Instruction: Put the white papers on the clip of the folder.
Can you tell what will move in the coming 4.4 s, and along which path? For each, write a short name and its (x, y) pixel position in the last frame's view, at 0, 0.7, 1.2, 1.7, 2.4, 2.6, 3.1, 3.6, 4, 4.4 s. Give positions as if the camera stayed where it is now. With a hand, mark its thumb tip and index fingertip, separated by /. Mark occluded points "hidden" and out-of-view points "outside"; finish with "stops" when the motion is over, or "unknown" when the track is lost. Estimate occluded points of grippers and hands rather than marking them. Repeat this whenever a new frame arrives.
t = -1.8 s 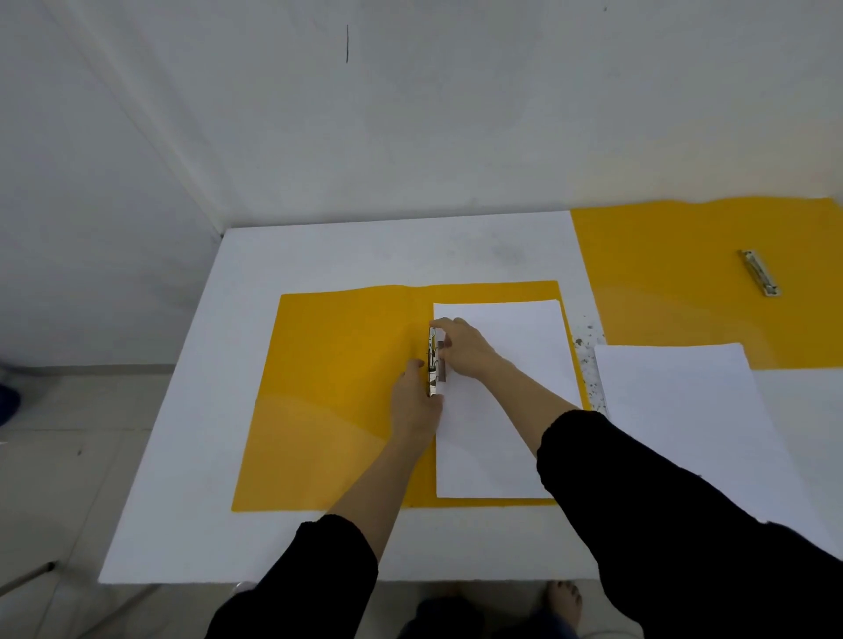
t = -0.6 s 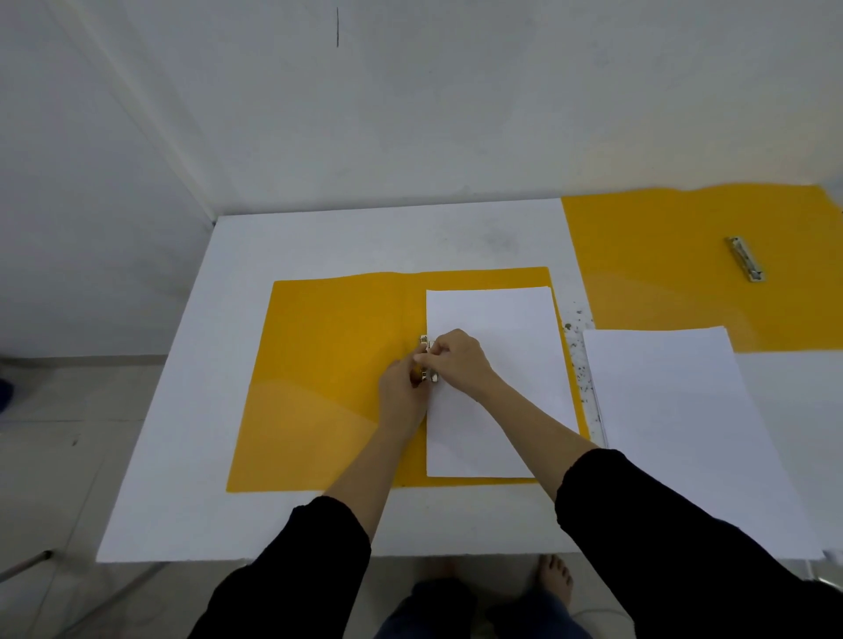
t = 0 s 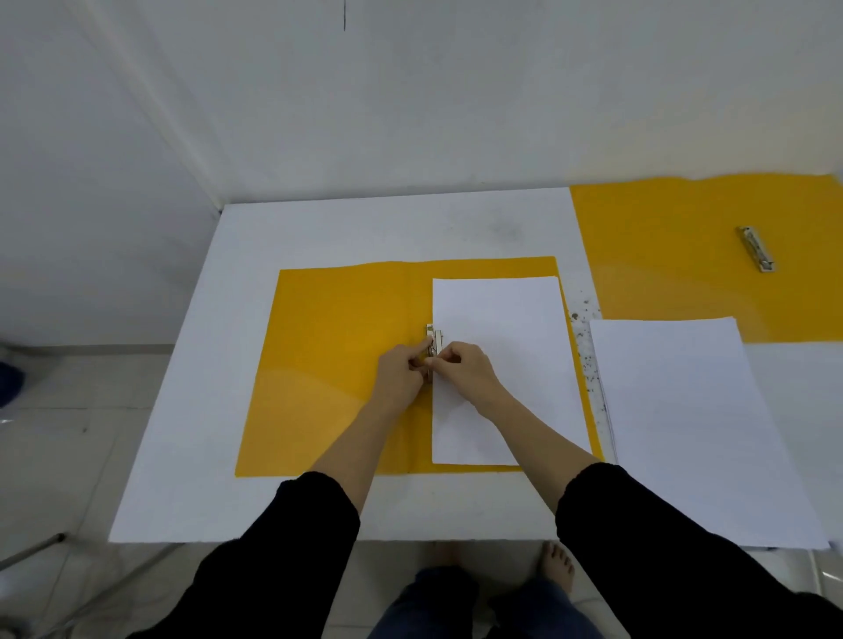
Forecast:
left hand: (416, 369)/(426, 338) (415, 356)/(427, 343) (428, 354)/(411, 345) (425, 356)/(420, 355) (418, 354)/(416, 351) (417, 355)/(418, 352) (423, 353)/(421, 356) (355, 361)/(346, 347) (327, 370)/(273, 371) (292, 381)/(252, 389)
right hand: (424, 361)/(439, 370) (437, 371)/(446, 371) (433, 367)/(444, 364) (439, 370)/(444, 372) (445, 372)/(444, 374) (442, 374)/(440, 380) (441, 371)/(439, 377) (436, 368)/(448, 348) (431, 371)/(435, 342) (433, 371)/(434, 342)

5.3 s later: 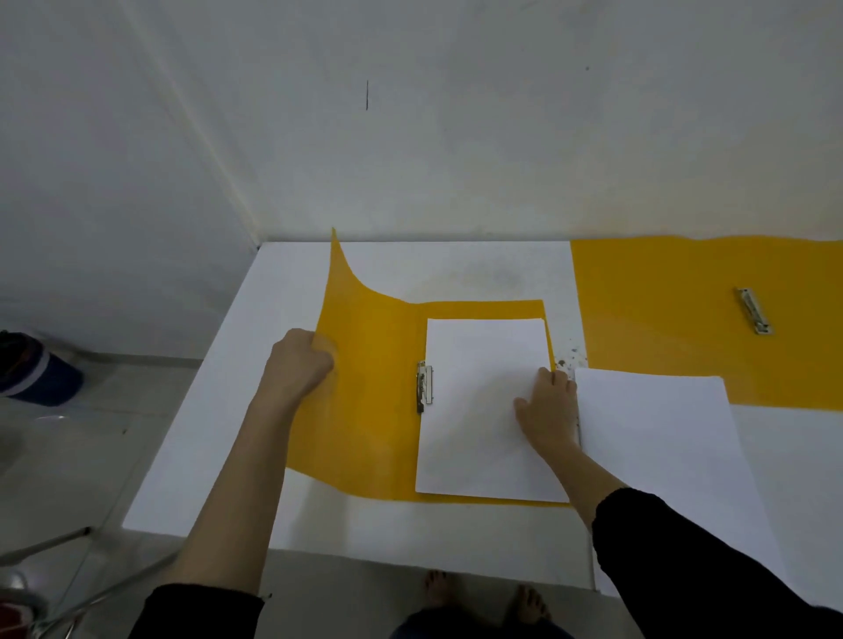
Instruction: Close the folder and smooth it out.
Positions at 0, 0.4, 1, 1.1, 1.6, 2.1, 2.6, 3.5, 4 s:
yellow clip folder: (411, 395) (420, 394) (478, 393) (482, 396) (487, 398) (485, 398) (485, 400) (484, 408) (456, 415)
left hand: (323, 354)/(324, 350) (397, 347)/(386, 332) (515, 394)/(512, 387) (535, 398)/(533, 402) (575, 418)/(543, 398) (510, 422)/(470, 379) (491, 417)/(456, 380) (419, 398)/(416, 408) (396, 404)/(380, 402)
right hand: (525, 395)/(541, 380) (536, 381)/(543, 367) (542, 384)/(552, 353) (543, 383)/(553, 351) (567, 372)/(560, 354) (562, 391)/(558, 355) (558, 403)/(555, 371) (556, 392)/(567, 378) (542, 400)/(537, 397)

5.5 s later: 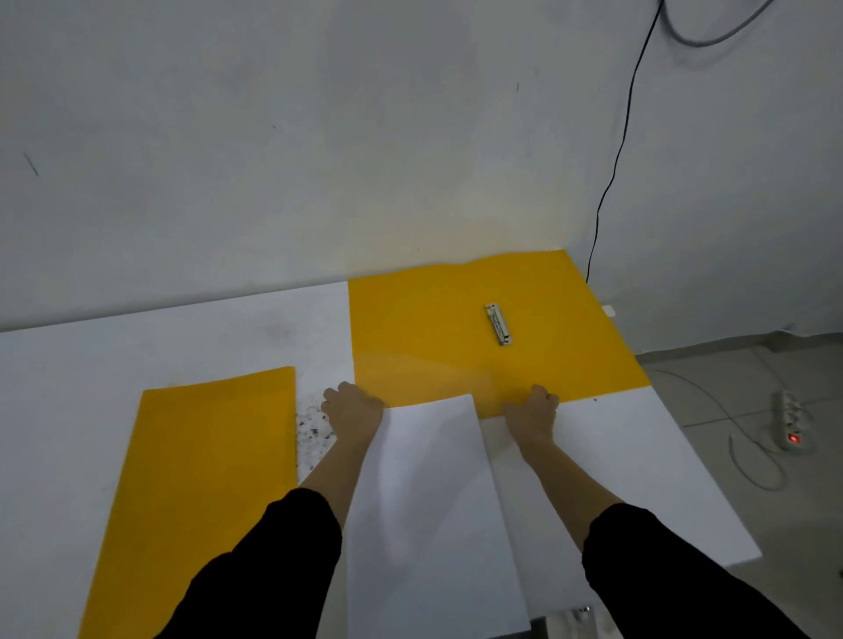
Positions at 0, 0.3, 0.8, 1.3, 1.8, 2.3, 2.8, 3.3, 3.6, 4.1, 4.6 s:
yellow clip folder: (479, 332) (479, 332) (482, 331) (476, 330) (456, 330) (356, 399) (281, 440) (280, 461) stops
left hand: (363, 399)/(351, 397) (365, 390)/(355, 388) (368, 367)/(349, 373) (345, 347)/(348, 348) (311, 345)/(314, 346) (195, 457)/(204, 443) (82, 520)/(92, 496) (99, 527)/(91, 506) (175, 504)/(163, 478) (295, 484)/(284, 439) (307, 491)/(289, 438)
right hand: (513, 406)/(534, 394) (501, 395)/(513, 377) (493, 396)/(502, 377) (530, 401)/(553, 393) (572, 384)/(592, 392) (507, 399)/(513, 393) (435, 446)/(439, 428) (448, 464)/(449, 468) (431, 473)/(446, 465) (323, 466)/(320, 457) (309, 451)/(320, 450)

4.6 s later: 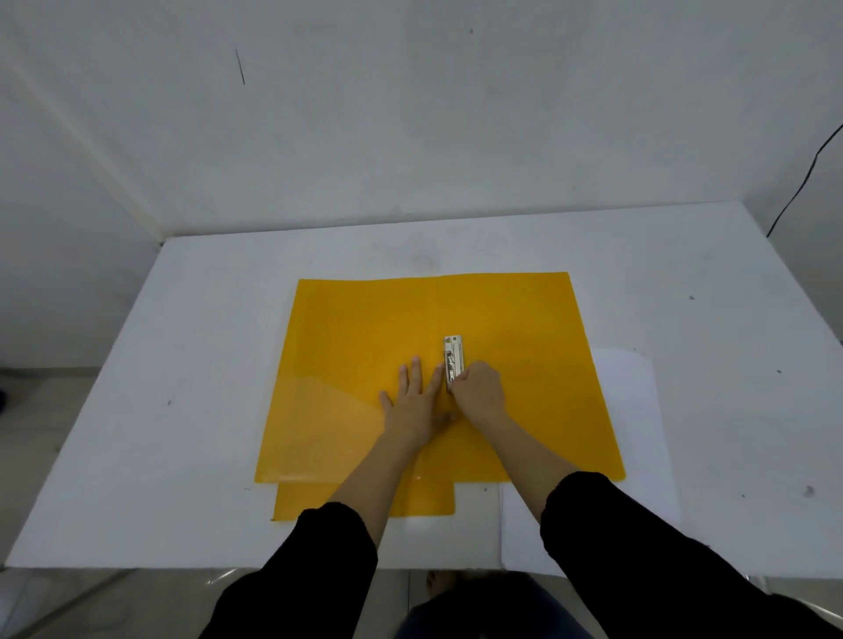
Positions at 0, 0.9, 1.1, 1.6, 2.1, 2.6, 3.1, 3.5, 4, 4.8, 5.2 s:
yellow clip folder: (436, 374) (436, 374) (436, 374) (436, 374) (436, 374) (436, 374) (440, 382) (445, 383) (452, 384) (454, 384) (430, 377)
stack of white papers: (586, 490) (586, 490) (586, 490) (586, 490) (586, 490) (586, 490) (586, 490) (586, 490) (595, 489) (645, 460) (669, 448)
left hand: (454, 412)/(437, 361) (447, 410)/(435, 360) (450, 411)/(437, 360) (451, 413)/(436, 360) (453, 415)/(436, 359) (452, 415)/(438, 378) (539, 441)/(520, 410) (555, 444)/(542, 398) (570, 441)/(550, 399) (613, 432)/(588, 379) (579, 424)/(540, 375)
right hand: (457, 375)/(464, 377) (456, 381)/(459, 385) (459, 379)/(464, 383) (458, 379)/(461, 380) (457, 367)/(458, 369) (535, 394)/(539, 370) (623, 423)/(658, 417) (636, 419)/(654, 411) (642, 415)/(655, 408) (679, 402)/(666, 390) (730, 407)/(718, 390)

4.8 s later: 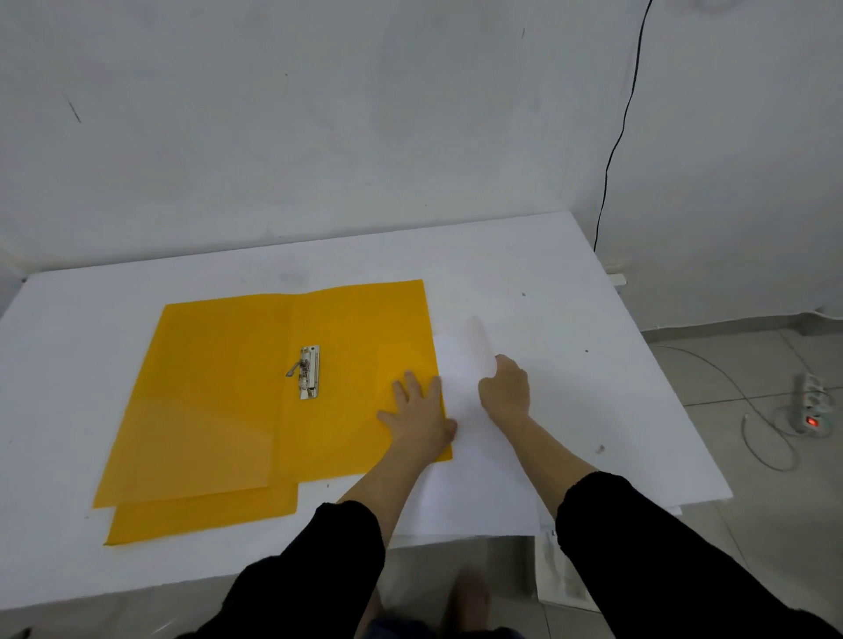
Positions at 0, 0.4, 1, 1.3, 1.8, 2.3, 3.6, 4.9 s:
yellow clip folder: (282, 386) (260, 383) (245, 383) stops
stack of white papers: (464, 437) (488, 425) (478, 423) (470, 409) (460, 322) (455, 322) (446, 306) (330, 385)
left hand: (452, 418)/(431, 373) (424, 414)/(391, 374) (415, 384)/(406, 386) (429, 398)/(419, 386) (404, 342)/(402, 311) (391, 337)/(401, 314) (397, 357)/(403, 340) (247, 400)/(247, 392)
right hand: (494, 383)/(489, 375) (539, 384)/(533, 371) (522, 385)/(540, 366) (510, 379)/(513, 367) (507, 328)/(507, 289) (497, 315)/(494, 284) (472, 360)/(471, 345) (378, 381)/(375, 363)

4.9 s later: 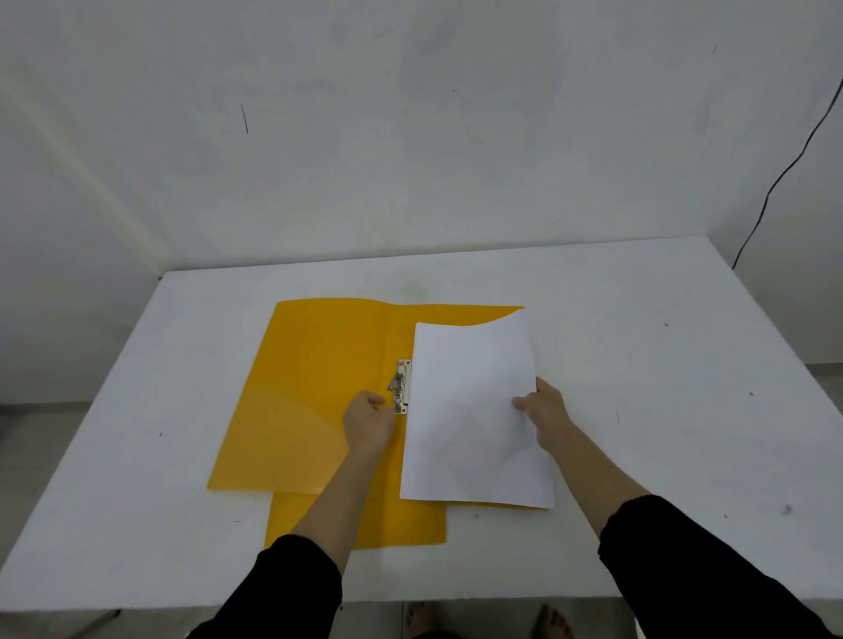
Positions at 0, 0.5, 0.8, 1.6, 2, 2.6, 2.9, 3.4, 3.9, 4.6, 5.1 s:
left hand: (387, 416)/(388, 407) (394, 368)/(394, 369) (395, 349)/(394, 357) (393, 346)/(393, 363) (399, 345)/(396, 367) (407, 361)/(400, 363) (405, 363)/(399, 364) (401, 380)/(398, 366) (401, 363)/(398, 362) (402, 384)/(399, 365) (398, 385)/(401, 365)
right hand: (519, 408)/(512, 388) (522, 404)/(517, 386) (519, 400)/(514, 383) (514, 393)/(510, 372) (510, 396)/(504, 375) (511, 393)/(507, 373) (511, 388)/(507, 370) (512, 382)/(508, 372) (507, 387)/(515, 379) (504, 393)/(529, 363) (504, 392)/(530, 349)

